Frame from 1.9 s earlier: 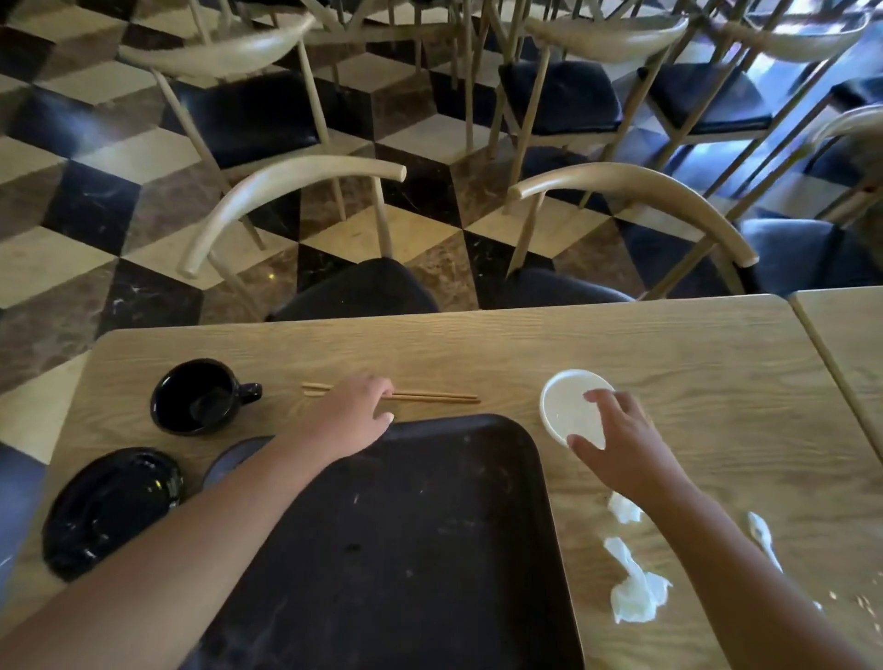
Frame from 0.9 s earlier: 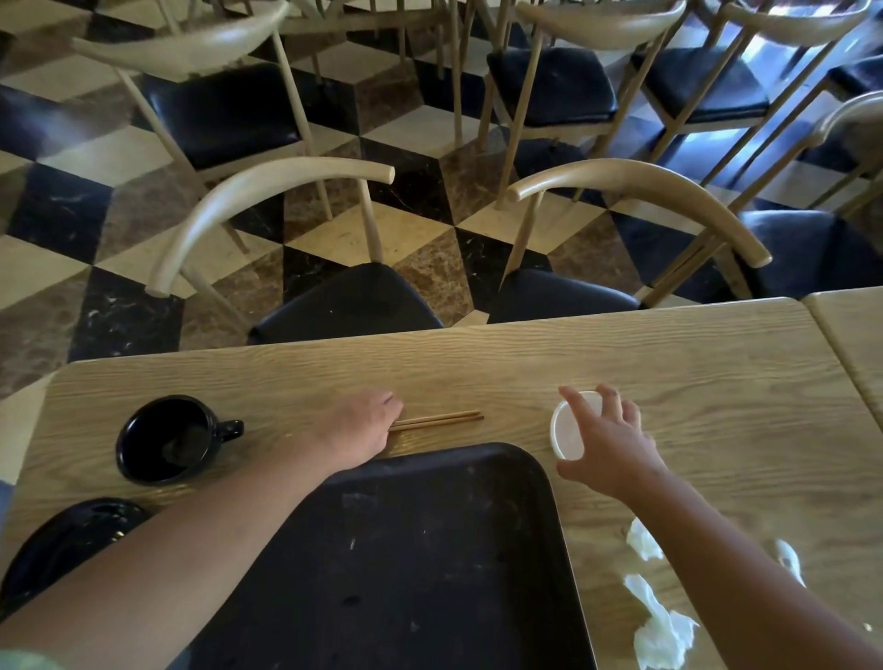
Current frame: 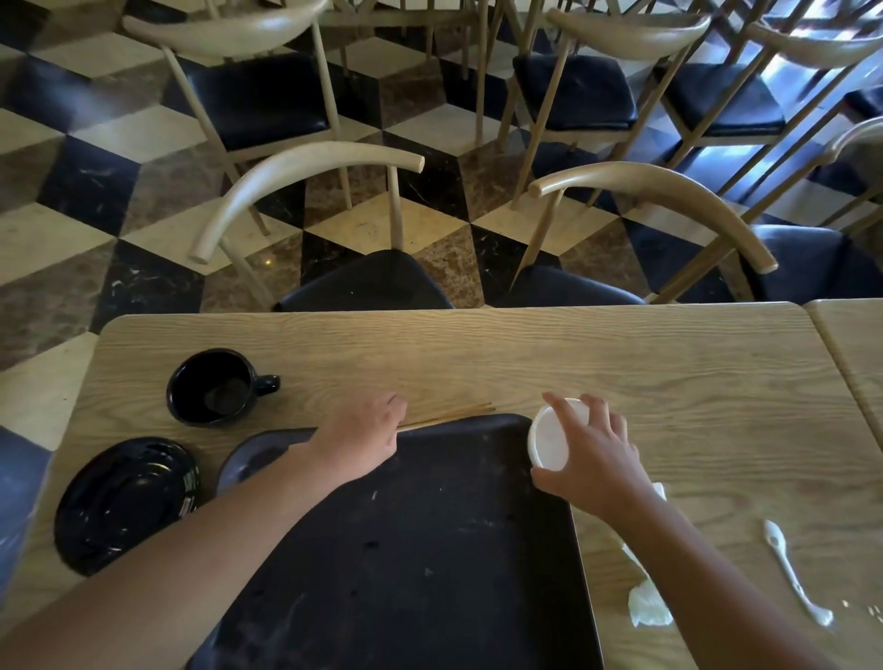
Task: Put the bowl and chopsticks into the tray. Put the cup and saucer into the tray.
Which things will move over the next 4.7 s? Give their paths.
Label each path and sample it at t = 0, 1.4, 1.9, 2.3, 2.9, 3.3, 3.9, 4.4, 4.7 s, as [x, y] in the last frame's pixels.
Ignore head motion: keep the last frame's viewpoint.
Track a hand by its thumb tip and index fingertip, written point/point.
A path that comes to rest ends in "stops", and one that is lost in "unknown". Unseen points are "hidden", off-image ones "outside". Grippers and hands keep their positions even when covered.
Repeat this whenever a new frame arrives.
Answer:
wooden chopsticks: [407, 424] [389, 441] [391, 440] [391, 439] stops
white bowl: [559, 437] [523, 502] [518, 489] [522, 481] [541, 488] stops
left hand: [387, 424]/[395, 418] [357, 465]/[377, 449] [361, 452]/[382, 442] [367, 453]/[381, 443] [377, 514]/[378, 486] outside outside [43, 587]/[51, 581] [82, 556]/[85, 548]
right hand: [530, 477]/[549, 393] [495, 545]/[514, 450] [493, 529]/[509, 439] [499, 522]/[512, 431] [521, 548]/[526, 491] [508, 637]/[509, 625] [359, 564]/[365, 573] [296, 410]/[293, 395] [277, 397]/[266, 394]

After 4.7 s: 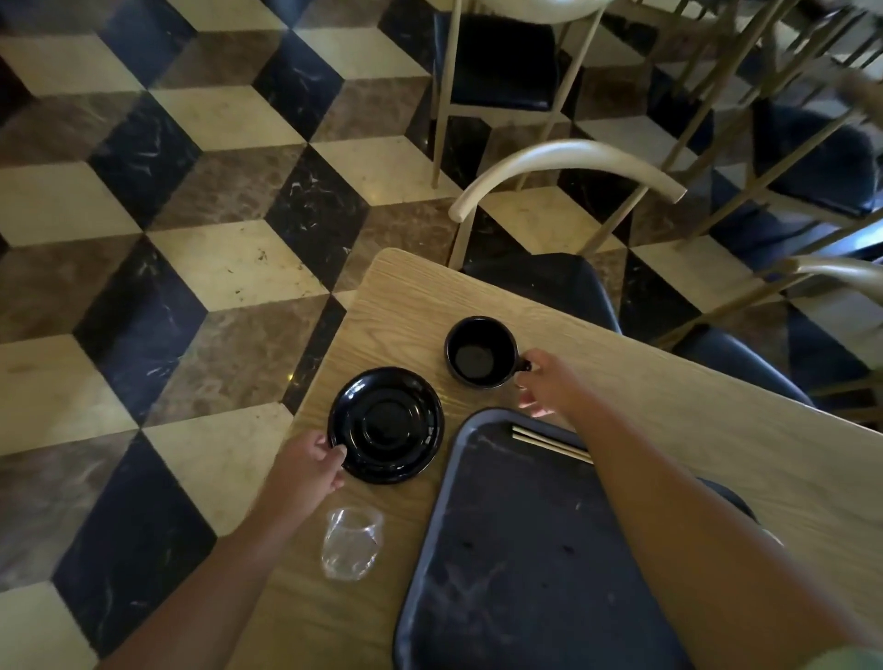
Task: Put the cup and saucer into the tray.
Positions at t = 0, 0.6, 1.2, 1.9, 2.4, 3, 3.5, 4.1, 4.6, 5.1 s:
black cup: [481, 351] [473, 355] [573, 412] [671, 523] [667, 573] [614, 531] [559, 511] [541, 495] stops
black saucer: [386, 424] [389, 422] [398, 425] [498, 504] [521, 512] [525, 495] [514, 495] [519, 497] stops
left hand: [339, 449]/[334, 441] [345, 442]/[344, 435] [359, 436]/[362, 433] [436, 517]/[446, 509] [468, 526]/[474, 514] [476, 495]/[477, 502] [469, 492]/[457, 485] [472, 497]/[453, 476] [474, 496]/[453, 474] [475, 499]/[463, 484]
right hand: [519, 380]/[513, 374] [501, 372]/[500, 387] [605, 435]/[597, 456] [692, 550]/[682, 581] [690, 602]/[686, 634] [644, 557]/[635, 584] [596, 534]/[594, 558] [580, 512]/[583, 540] [581, 512]/[575, 532] [575, 512]/[576, 533]

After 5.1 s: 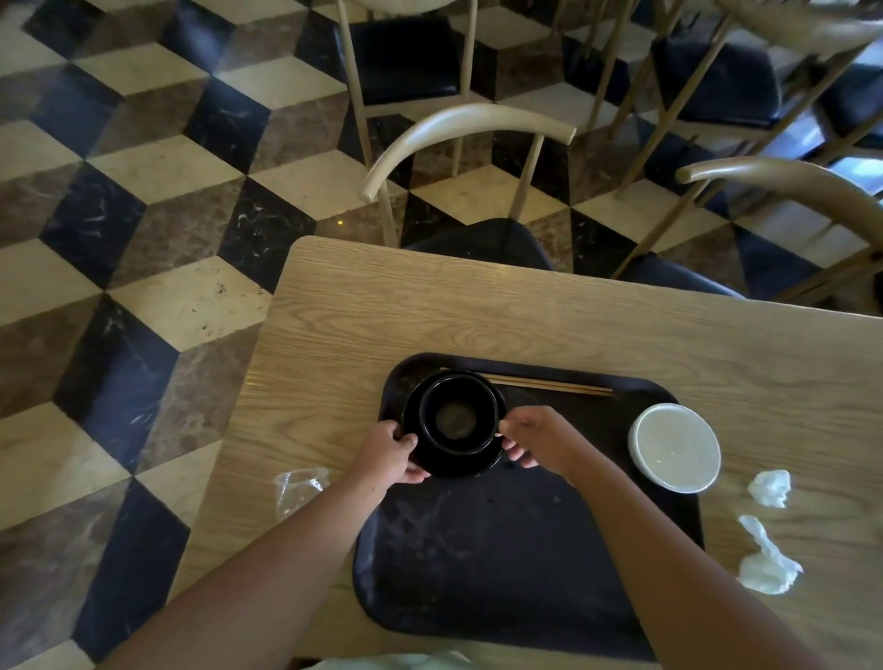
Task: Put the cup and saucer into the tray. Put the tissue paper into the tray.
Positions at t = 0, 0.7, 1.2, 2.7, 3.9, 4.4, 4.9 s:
clear plastic wrapper: [299, 492] [299, 492] [299, 492] [302, 491] [378, 501] [404, 518] [407, 520]
small crumpled tissue: [770, 488] [770, 488] [770, 488] [770, 488] [757, 485] [712, 532] [650, 520]
crumpled white tissue: [771, 654] [771, 654] [771, 654] [789, 613] hidden hidden hidden
left hand: [413, 438]/[406, 431] [407, 491]/[410, 478] [409, 578]/[392, 555] [333, 503]/[281, 480] [404, 509]/[367, 471] [426, 531]/[388, 487] [431, 546]/[388, 495]
right hand: [502, 427]/[502, 443] [550, 512]/[535, 505] [689, 629]/[678, 623] [780, 619]/[789, 595] [748, 491]/[761, 485] [701, 531]/[716, 530] [636, 545]/[675, 495]

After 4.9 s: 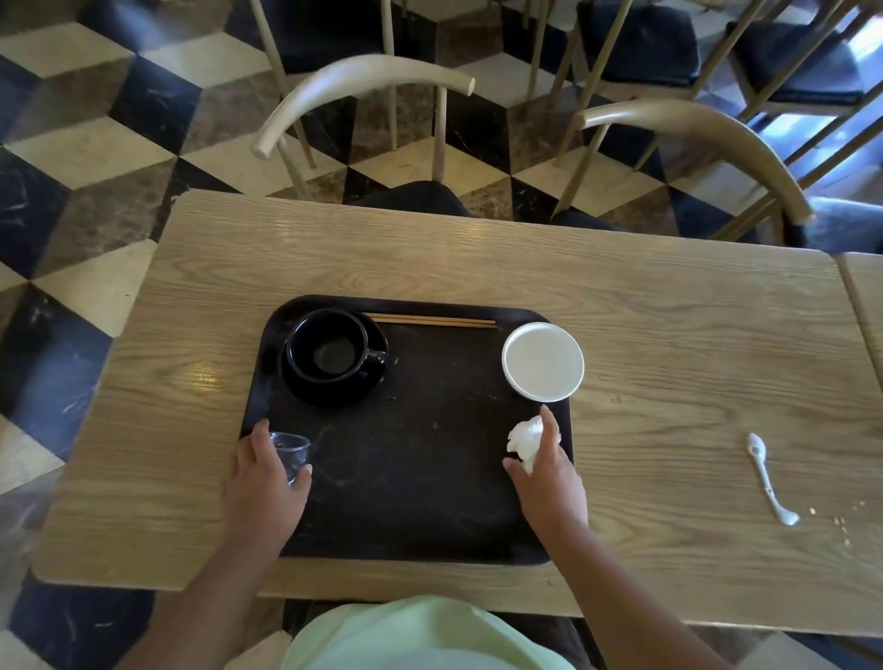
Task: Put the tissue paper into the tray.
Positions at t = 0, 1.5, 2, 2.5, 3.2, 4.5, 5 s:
clear plastic wrapper: [288, 455] [276, 468] stops
long twisted tissue: hidden [497, 474] [559, 460] [760, 450] [747, 458] [691, 633] [780, 424]
left hand: [309, 476]/[264, 430] [469, 493]/[455, 425] [511, 469]/[480, 404] [523, 457]/[477, 407] stops
right hand: [509, 461]/[545, 411] [491, 491]/[501, 460] [549, 468]/[560, 459] [754, 448]/[762, 446] [763, 471]/[752, 460] [717, 638]/[717, 646] [803, 432]/[787, 422]

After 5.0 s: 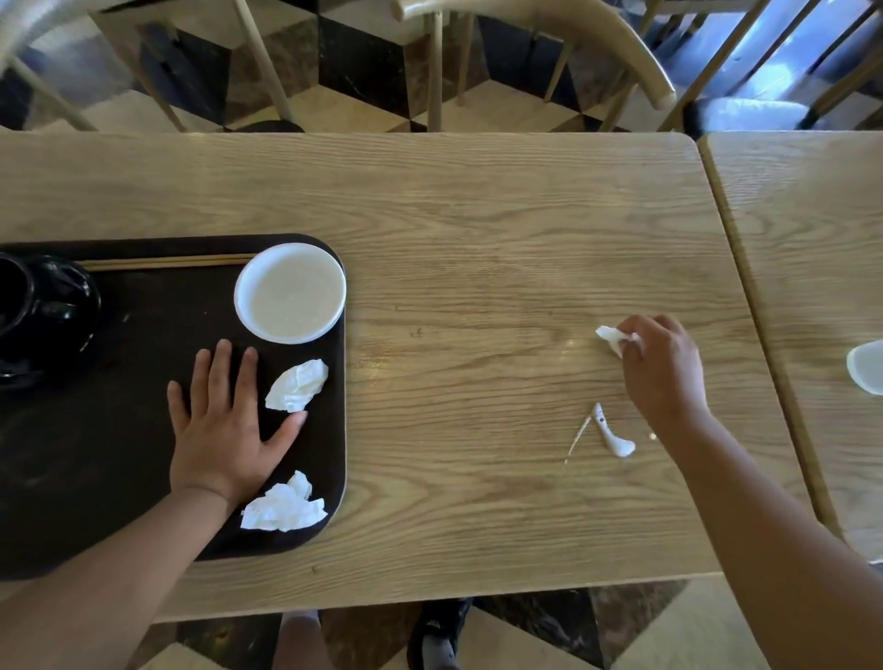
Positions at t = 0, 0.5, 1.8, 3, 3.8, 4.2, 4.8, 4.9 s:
long twisted tissue: [615, 338] [524, 628] [601, 513] [684, 408] [638, 571] [409, 520] [256, 441] [257, 435]
left hand: [298, 413]/[248, 359] [300, 415]/[249, 361] [299, 413]/[250, 361] [297, 412]/[250, 360] [303, 410]/[254, 357] [225, 483]/[221, 407] [119, 530]/[110, 427] [119, 530]/[109, 427]
right hand: [639, 345]/[623, 335] [543, 637]/[537, 642] [625, 522]/[606, 516] [707, 421]/[690, 408] [640, 587]/[629, 577] [417, 522]/[390, 535] [276, 456]/[250, 453] [278, 465]/[252, 450]

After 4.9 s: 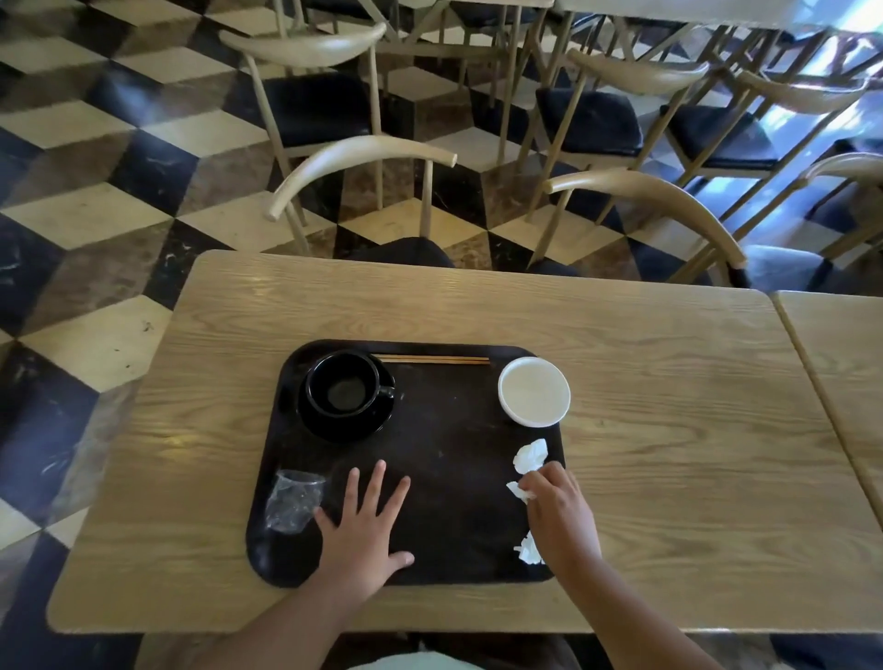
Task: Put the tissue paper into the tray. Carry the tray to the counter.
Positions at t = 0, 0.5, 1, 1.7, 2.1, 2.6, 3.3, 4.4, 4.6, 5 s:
white bowl: [534, 392] [534, 392] [534, 392] [534, 392] [535, 391] [555, 365] [596, 280] outside hidden hidden
black cup: [344, 385] [344, 385] [344, 385] [344, 385] [341, 390] [331, 354] [219, 287] outside hidden hidden
black saucer: [346, 403] [346, 403] [346, 403] [346, 403] [348, 406] [336, 374] [235, 330] outside outside hidden
clear plastic wrapper: [294, 501] [294, 501] [294, 501] [294, 501] [295, 507] [271, 489] [127, 532] outside outside hidden
small crumpled tissue: [530, 456] [530, 456] [530, 456] [530, 456] [534, 454] [549, 435] [594, 394] outside outside hidden
long twisted tissue: [520, 490] [517, 499] [534, 508] [534, 508] [533, 505] [560, 503] [636, 511] outside outside hidden
crumpled white tissue: [530, 550] [530, 550] [530, 550] [530, 550] [546, 549] [570, 550] [649, 600] outside outside outside
dark serving tray: [411, 460] [411, 460] [411, 460] [418, 463] [420, 463] [421, 448] [387, 452] outside outside outside
left hand: [412, 556]/[403, 477] [408, 557]/[403, 476] [365, 489]/[369, 494] [284, 444]/[282, 438] [281, 441]/[275, 459] [255, 411]/[243, 438] [90, 399]/[86, 440] unknown
right hand: [542, 513]/[526, 501] [541, 526]/[523, 510] [564, 484]/[563, 472] [551, 447]/[556, 449] [556, 445]/[557, 453] [578, 427]/[578, 437] [635, 368]/[642, 399] [93, 503]/[130, 505] outside outside

